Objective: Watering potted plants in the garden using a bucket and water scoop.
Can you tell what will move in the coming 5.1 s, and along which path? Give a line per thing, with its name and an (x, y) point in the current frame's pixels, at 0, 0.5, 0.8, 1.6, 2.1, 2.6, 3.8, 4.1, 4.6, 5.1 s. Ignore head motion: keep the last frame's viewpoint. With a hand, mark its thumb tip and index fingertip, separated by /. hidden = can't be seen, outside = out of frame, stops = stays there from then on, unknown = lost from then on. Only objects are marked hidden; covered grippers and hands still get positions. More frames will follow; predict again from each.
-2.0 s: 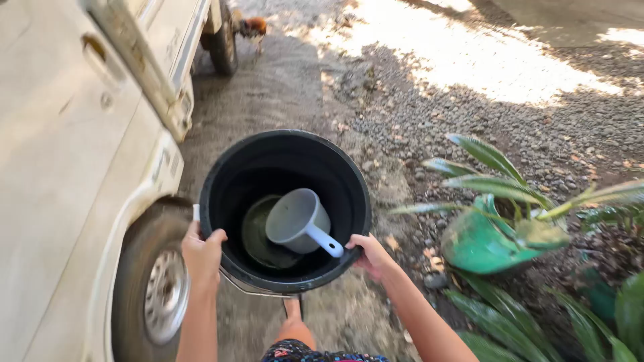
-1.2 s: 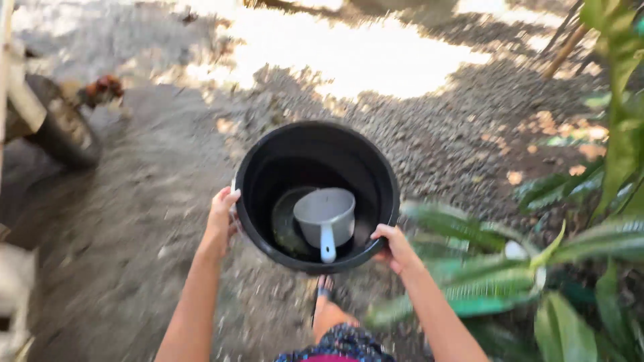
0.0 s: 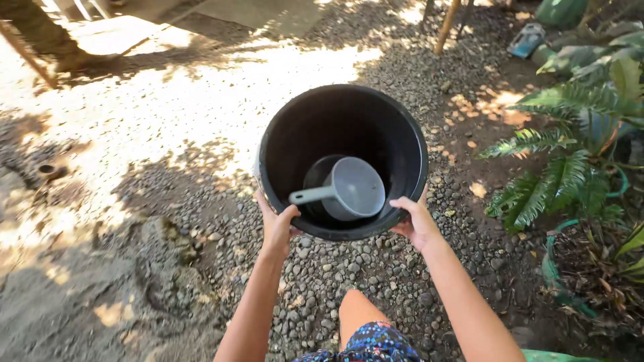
large black bucket with wire handle: (343, 163) (324, 57) (309, 5) outside outside outside outside outside outside outside
pale blue plastic water scoop: (350, 189) (337, 77) (322, 23) outside outside outside outside outside outside outside
left hand: (297, 210)/(263, 185) (298, 92)/(279, 85) (290, 41)/(274, 38) outside outside outside outside outside outside outside
right hand: (394, 202)/(408, 183) (374, 65)/(390, 64) (355, 10)/(354, 15) outside/(380, 2) outside outside outside outside outside outside

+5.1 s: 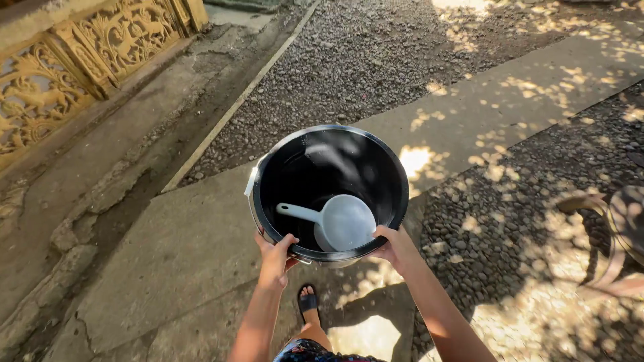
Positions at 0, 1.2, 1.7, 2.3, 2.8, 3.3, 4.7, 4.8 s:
large black bucket with wire handle: (330, 195) (295, 5) outside outside outside outside outside outside
pale blue plastic water scoop: (343, 223) (304, 16) outside outside outside outside outside outside
left hand: (294, 236)/(267, 224) (279, 22)/(268, 24) outside outside outside outside outside outside
right hand: (376, 227)/(376, 217) (317, 15)/(319, 18) outside outside outside outside outside outside

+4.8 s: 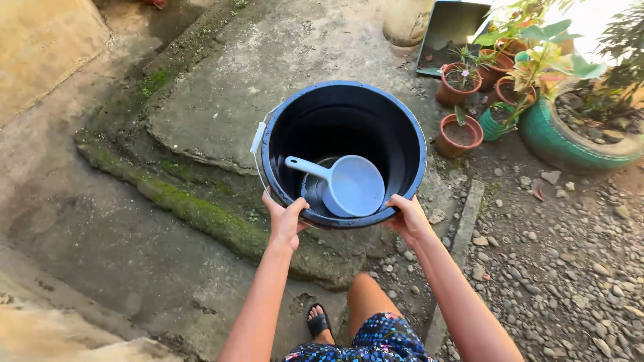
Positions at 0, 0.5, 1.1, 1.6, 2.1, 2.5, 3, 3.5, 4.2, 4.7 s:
large black bucket with wire handle: (344, 155) (340, 62) outside outside outside outside outside outside outside outside
pale blue plastic water scoop: (351, 186) (345, 85) outside outside outside outside outside outside outside outside
left hand: (306, 203)/(276, 185) (311, 91)/(288, 82) outside outside outside outside outside outside outside outside
right hand: (390, 200)/(388, 194) (374, 98)/(372, 96) outside outside outside outside outside outside outside outside

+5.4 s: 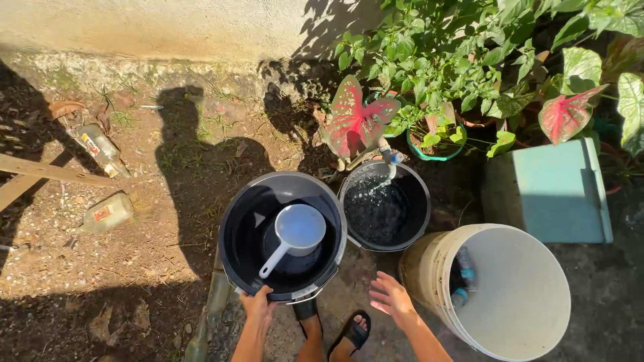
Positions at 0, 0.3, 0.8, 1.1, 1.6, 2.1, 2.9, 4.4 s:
large black bucket with wire handle: (283, 237) (285, 210) (285, 188) (286, 199) (286, 207) (278, 197) (285, 182) (289, 181)
pale blue plastic water scoop: (298, 230) (298, 208) (297, 188) (291, 191) (295, 203) (278, 186) (378, 212) (387, 192)
left hand: (272, 289)/(253, 286) (285, 254)/(268, 258) (290, 226)/(275, 233) (284, 248)/(270, 244) (277, 262)/(267, 256) (269, 242)/(257, 236) (285, 221)/(275, 222) (350, 227)/(345, 233)
right hand: (383, 280)/(380, 274) (379, 276)/(378, 275) (354, 253)/(354, 248) (298, 218)/(301, 209) (277, 217)/(280, 223) (288, 220)/(286, 218) (373, 233)/(372, 235) (413, 185)/(416, 172)

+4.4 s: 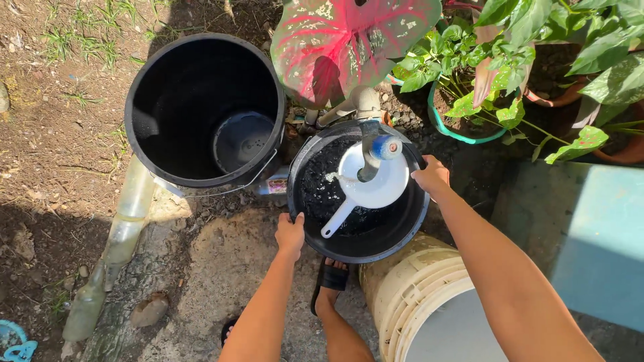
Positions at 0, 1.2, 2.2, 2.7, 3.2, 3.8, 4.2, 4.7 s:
large black bucket with wire handle: (207, 114) (207, 114) (207, 114) (207, 114) (224, 110) (259, 195) (337, 205) (365, 184)
pale blue plastic water scoop: (370, 177) (252, 297) (217, 342) (215, 349) stops
smaller black bucket: (358, 192) (248, 323) outside outside stops
left hand: (301, 214)/(293, 219) (209, 360)/outside outside outside (185, 302)/(160, 297) (207, 245)/(181, 241) (291, 259)/(272, 247) (324, 226)/(309, 215)
right hand: (413, 175)/(424, 156) (292, 294)/(292, 275) (258, 325)/(256, 310) (209, 216)/(240, 200) (247, 149)/(251, 152) (324, 233)/(328, 211) (399, 243)/(400, 223) (416, 222)/(422, 201)

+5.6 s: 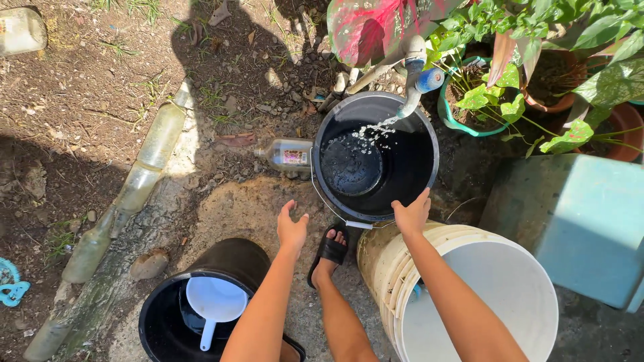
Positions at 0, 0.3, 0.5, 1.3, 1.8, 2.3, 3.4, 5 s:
pale blue plastic water scoop: (216, 299) (216, 299) (216, 299) (216, 299) (216, 299) (216, 299) (216, 299) (242, 352)
smaller black bucket: (208, 308) (208, 308) (208, 308) (208, 308) (208, 308) (208, 308) (208, 308) outside
left hand: (306, 216)/(293, 201) (266, 250)/(252, 234) (220, 292)/(207, 276) outside outside/(170, 361) (179, 356)/(180, 348) outside outside
right hand: (395, 203)/(432, 189) (354, 238)/(384, 213) (317, 280)/(342, 248) outside/(266, 332) (237, 312)/(252, 281) (247, 293)/(252, 281) outside outside

